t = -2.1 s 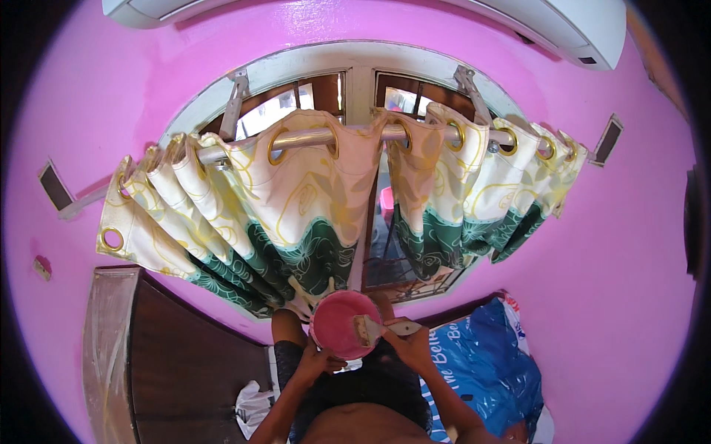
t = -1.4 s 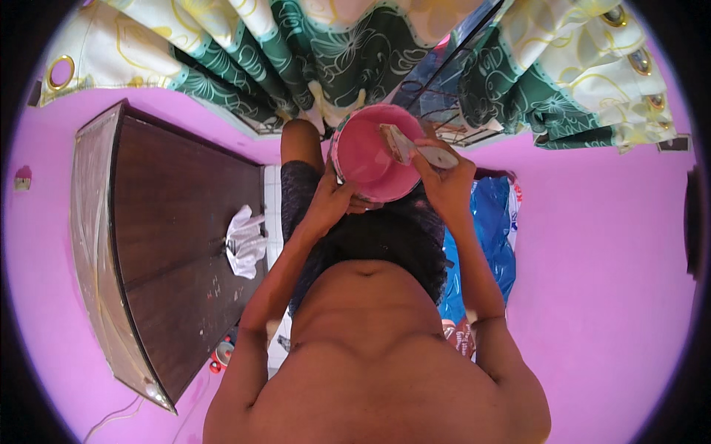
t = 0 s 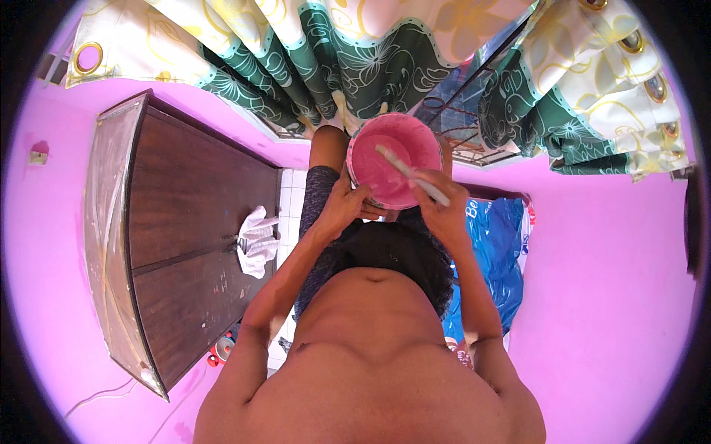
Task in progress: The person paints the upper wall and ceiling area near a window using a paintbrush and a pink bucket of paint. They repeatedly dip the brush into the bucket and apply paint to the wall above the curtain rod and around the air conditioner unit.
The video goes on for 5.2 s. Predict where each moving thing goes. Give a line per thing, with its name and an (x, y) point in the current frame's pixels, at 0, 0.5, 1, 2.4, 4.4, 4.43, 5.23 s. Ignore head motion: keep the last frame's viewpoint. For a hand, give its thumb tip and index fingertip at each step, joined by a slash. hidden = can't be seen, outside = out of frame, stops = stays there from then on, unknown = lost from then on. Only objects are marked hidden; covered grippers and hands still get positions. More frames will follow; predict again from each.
paintbrush with gray handle: (409, 173) (424, 182) (499, 110) hidden hidden hidden hidden
left hand: (372, 186)/(366, 167) (369, 188)/(359, 169) (369, 185)/(358, 171) (369, 185)/(360, 161) (369, 191)/(352, 164) (369, 192)/(351, 165) (369, 183)/(361, 169)
right hand: (420, 179)/(423, 172) (438, 192)/(438, 188) (540, 157)/(543, 139) unknown

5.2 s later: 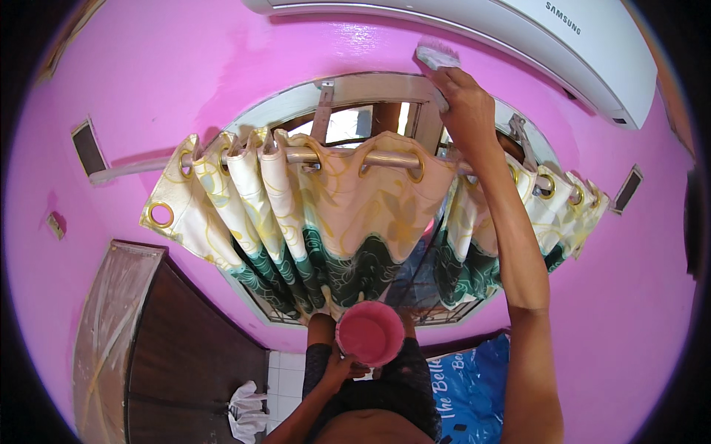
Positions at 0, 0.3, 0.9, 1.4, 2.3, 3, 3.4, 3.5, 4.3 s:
paintbrush with gray handle: (438, 67) (433, 66) (438, 63) (460, 66) (439, 59) (481, 69) (386, 66) (386, 64) (482, 79)
right hand: (448, 96)/(433, 72) (444, 92)/(431, 67) (443, 72)/(444, 61) (464, 68)/(468, 61) (449, 74)/(440, 56) (483, 69)/(487, 65) (386, 76)/(387, 63) (390, 70)/(392, 59) (489, 84)/(491, 78)

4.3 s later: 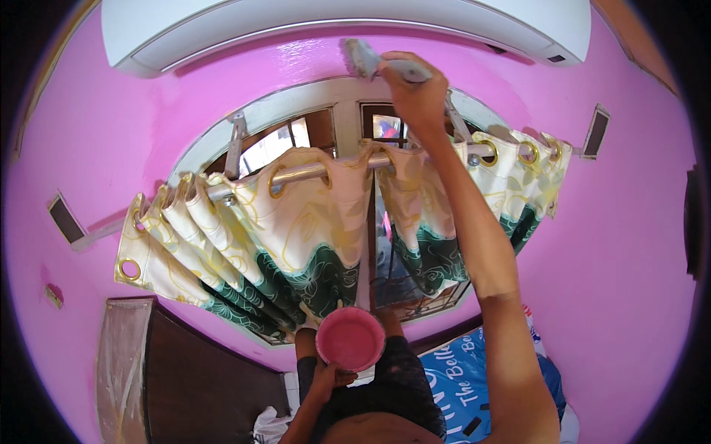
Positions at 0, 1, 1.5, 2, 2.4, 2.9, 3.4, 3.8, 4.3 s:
paintbrush with gray handle: (380, 63) (504, 81) (439, 62) (527, 85) (542, 94) (550, 101) (567, 169) (548, 90) (554, 85)
right hand: (389, 66)/(390, 59) (506, 83)/(509, 77) (445, 69)/(443, 60) (533, 89)/(535, 84) (543, 95)/(544, 90) (558, 105)/(557, 102) (580, 181)/(578, 177) (556, 94)/(555, 95) (557, 89)/(557, 89)

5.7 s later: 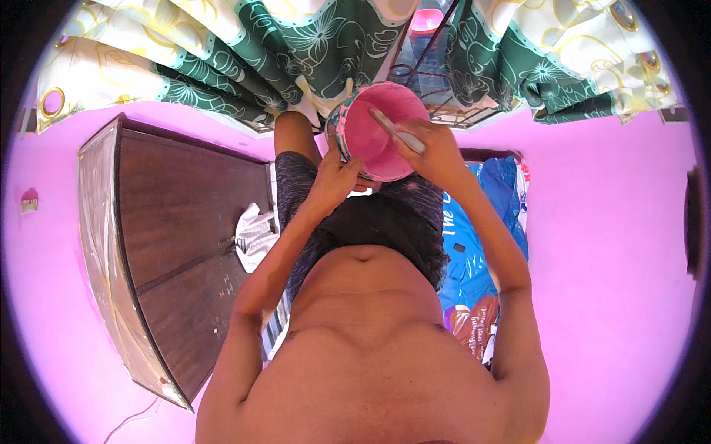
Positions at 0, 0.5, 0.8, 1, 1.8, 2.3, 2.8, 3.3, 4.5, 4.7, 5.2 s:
pink paint bucket: (378, 132) (379, 133) (377, 130) (374, 127) (371, 117) (369, 116) (342, 125) (340, 129) (348, 126) stops
paintbrush with gray handle: (393, 130) (369, 135) (372, 135) (403, 128) (411, 134) (416, 133) (658, 111) hidden hidden hidden hidden
left hand: (359, 158)/(346, 132) (356, 160)/(347, 135) (354, 156)/(344, 135) (351, 154)/(340, 130) (346, 143)/(342, 131) (342, 147)/(347, 142) (319, 154)/(324, 151) (318, 156)/(325, 153) (325, 148)/(333, 149) stops
right hand: (400, 141)/(396, 124) (376, 146)/(367, 133) (378, 142)/(374, 129) (415, 132)/(415, 124) (428, 147)/(429, 139) (450, 155)/(443, 145) (666, 167)/(663, 150) unknown

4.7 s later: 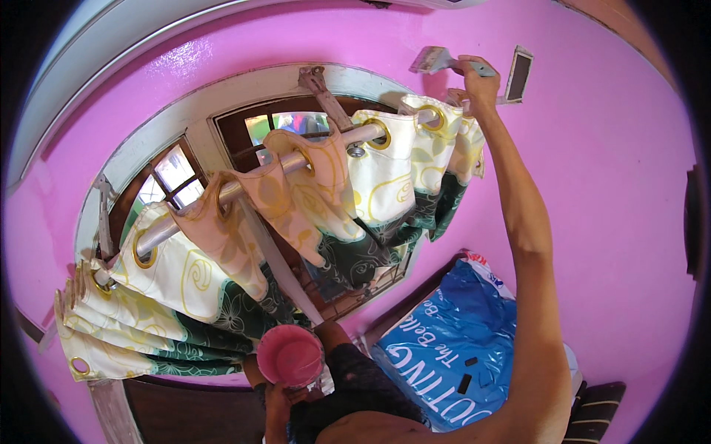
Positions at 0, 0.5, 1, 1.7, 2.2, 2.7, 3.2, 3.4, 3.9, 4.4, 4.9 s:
paintbrush with gray handle: (447, 62) (436, 66) (434, 70) (469, 63) (437, 44) (448, 51) (453, 64) (474, 74) (446, 61) (430, 63) (475, 74)
right hand: (462, 63)/(460, 61) (442, 56)/(448, 59) (435, 61)/(445, 66) (473, 62)/(478, 60) (457, 52)/(455, 46) (453, 51)/(454, 48) (465, 64)/(463, 60) (477, 70)/(480, 69) (457, 53)/(460, 60) (440, 54)/(445, 58) (477, 69)/(483, 71)

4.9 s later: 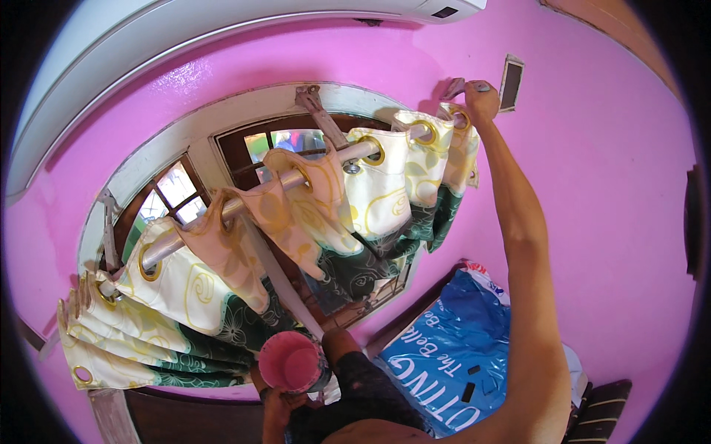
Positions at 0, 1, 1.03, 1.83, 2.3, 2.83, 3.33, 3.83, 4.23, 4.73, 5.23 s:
paintbrush with gray handle: (463, 87) (431, 80) (434, 77) (414, 57) (401, 66) (392, 82) (396, 61) (418, 69) (419, 71) (418, 82) (461, 47)
right hand: (465, 81)/(471, 82) (442, 80)/(441, 72) (443, 84)/(442, 75) (425, 73)/(421, 59) (417, 82)/(409, 68) (409, 89)/(398, 77) (412, 76)/(402, 63) (434, 78)/(427, 68) (431, 82)/(424, 70) (430, 93)/(424, 81) (465, 56)/(464, 47)

